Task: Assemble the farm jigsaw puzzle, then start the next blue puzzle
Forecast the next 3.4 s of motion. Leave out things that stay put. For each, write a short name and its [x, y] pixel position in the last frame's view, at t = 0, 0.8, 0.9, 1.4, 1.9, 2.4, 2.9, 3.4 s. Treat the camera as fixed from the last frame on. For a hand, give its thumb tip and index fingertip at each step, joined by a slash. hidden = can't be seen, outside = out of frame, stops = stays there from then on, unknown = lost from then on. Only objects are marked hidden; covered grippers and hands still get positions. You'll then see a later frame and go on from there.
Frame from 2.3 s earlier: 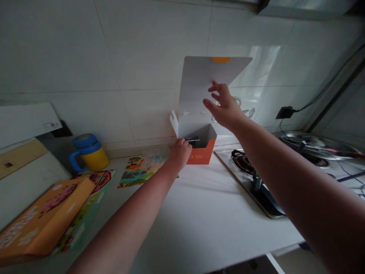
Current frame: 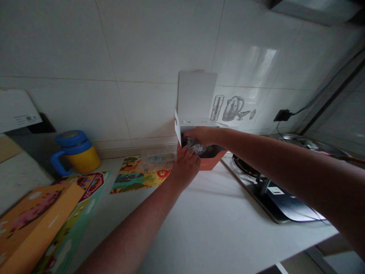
red-orange cardboard box: [204, 151] [206, 150] [206, 149] [207, 145] [204, 151] [202, 150] [204, 156] [203, 166]
clear plastic bag: [196, 147] [293, 171] [301, 184] [214, 194] [162, 204] [158, 201] [157, 201] [155, 204]
bunch of blue puzzle pieces: hidden [278, 171] [281, 185] [212, 197] [162, 214] [154, 211] [153, 211] [152, 214]
left hand: [198, 162]/[197, 161] [196, 170]/[196, 173] [197, 167]/[197, 170] [202, 166]/[207, 161] [159, 200]/[159, 193] [146, 192]/[148, 196] [143, 194]/[146, 194] [145, 199]/[146, 192]
right hand: [193, 142]/[186, 141] [293, 171]/[315, 151] [294, 184]/[326, 169] [227, 194]/[216, 176] [161, 191]/[163, 176] [197, 160]/[199, 156] [200, 161]/[202, 162] [203, 165]/[202, 158]

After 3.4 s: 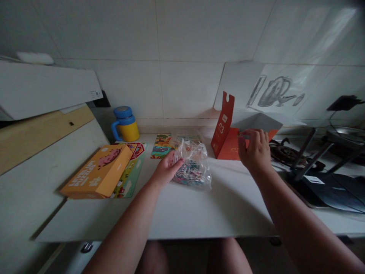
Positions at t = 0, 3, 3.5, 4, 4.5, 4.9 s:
clear plastic bag: [192, 165] [194, 162] [198, 162] [196, 163] [197, 162] [165, 140]
bunch of blue puzzle pieces: [189, 172] [189, 162] [193, 164] [192, 165] [197, 163] [201, 162]
left hand: [185, 159]/[183, 157] [181, 170]/[175, 165] [182, 161]/[176, 161] [185, 164]/[179, 162] [179, 156]/[174, 156] [148, 144]/[146, 146]
right hand: [238, 140]/[237, 134] [185, 170]/[185, 153] [192, 167]/[184, 158] [187, 174]/[184, 166] unknown

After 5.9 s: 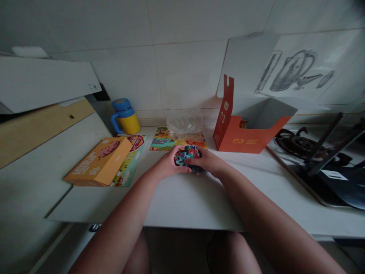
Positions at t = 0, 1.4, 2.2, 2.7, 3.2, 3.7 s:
bunch of blue puzzle pieces: [189, 158] [193, 163] [186, 159] [196, 163] stops
left hand: [191, 173]/[186, 148] [167, 152]/[167, 138] [178, 159]/[177, 144] [194, 192]/[197, 166] [164, 172]/[162, 161] [162, 164]/[159, 160]
right hand: [185, 163]/[187, 153] [224, 155]/[221, 154] [193, 162]/[193, 153] [202, 155]/[205, 150] [217, 151]/[224, 152] [230, 158]/[235, 156]

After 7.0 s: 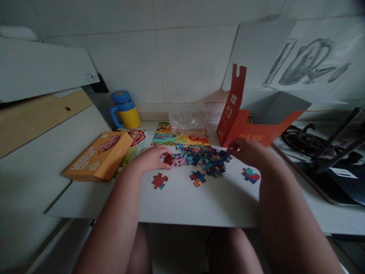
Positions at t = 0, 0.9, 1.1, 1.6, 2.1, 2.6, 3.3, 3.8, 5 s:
bunch of blue puzzle pieces: [201, 158] [201, 158] [201, 158] [191, 157] [196, 161] [200, 162] [197, 166] [203, 170] [203, 170]
pink puzzle piece: hidden [173, 160] [173, 160] [170, 157] [168, 147] [161, 156] [162, 158] stops
left hand: [171, 169]/[172, 157] [144, 149]/[139, 142] [161, 146]/[159, 143] [175, 165]/[175, 154] [171, 147]/[166, 143] [167, 161]/[163, 159] [177, 158]/[171, 152] [169, 141]/[167, 137] [181, 155]/[178, 154]
right hand: [229, 150]/[230, 150] [207, 149]/[209, 141] [210, 149]/[210, 143] [192, 157]/[187, 149] [197, 160]/[197, 153] [197, 148]/[197, 147] [198, 160]/[198, 151] [194, 149]/[195, 142] [195, 156]/[196, 154]

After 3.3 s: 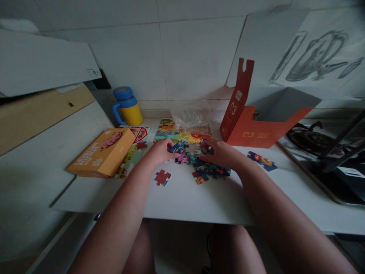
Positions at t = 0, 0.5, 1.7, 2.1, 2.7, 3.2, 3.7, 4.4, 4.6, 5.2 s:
bunch of blue puzzle pieces: [201, 163] [211, 169] stops
purple puzzle piece: hidden hidden [204, 149] [204, 138] [204, 141] [206, 142] [195, 159] [187, 171] stops
dark green puzzle piece: hidden hidden hidden hidden hidden hidden [181, 156] [177, 154] [178, 154] [172, 146]
left hand: [179, 155]/[174, 149] [172, 138]/[170, 134] [185, 152]/[181, 150] [171, 138]/[170, 137] [146, 146]/[141, 146] [149, 144]/[147, 142] [184, 165]/[188, 151] [182, 161]/[183, 148] [182, 162]/[182, 151] [179, 150]/[175, 144]
right hand: [201, 157]/[201, 148] [198, 146]/[198, 140] [198, 153]/[199, 151] [208, 141]/[208, 144] [208, 144]/[207, 144] [209, 142]/[209, 144] [197, 157]/[198, 162] [192, 163]/[189, 153] [195, 166]/[192, 153] [209, 161]/[211, 159]

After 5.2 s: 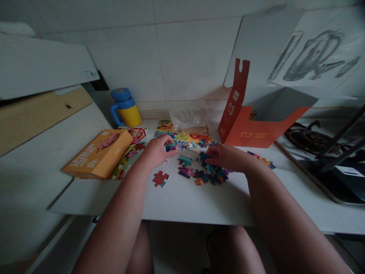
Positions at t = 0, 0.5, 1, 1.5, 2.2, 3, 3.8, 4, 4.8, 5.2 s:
bunch of blue puzzle pieces: [208, 170] [208, 170] [208, 170] [208, 170] [208, 170] [209, 168] [220, 170] [222, 174] [223, 169] [223, 169]
dark green puzzle piece: [170, 147] [157, 141] [153, 163] hidden hidden [151, 169] stops
left hand: [177, 151]/[173, 145] [166, 141]/[159, 139] [159, 173]/[156, 165] [172, 149]/[171, 150] [172, 152]/[173, 149] [198, 174]/[201, 160] [204, 174]/[204, 170] [213, 192]/[221, 176] [206, 169]/[204, 163] [207, 173]/[204, 168]
right hand: [207, 161]/[209, 159] [205, 160]/[204, 157] [207, 145]/[207, 146] [201, 144]/[198, 144] [207, 146]/[206, 148] [215, 171]/[217, 163] [266, 177]/[270, 168] [231, 180]/[232, 165] [270, 183]/[272, 171] [290, 185]/[287, 180]

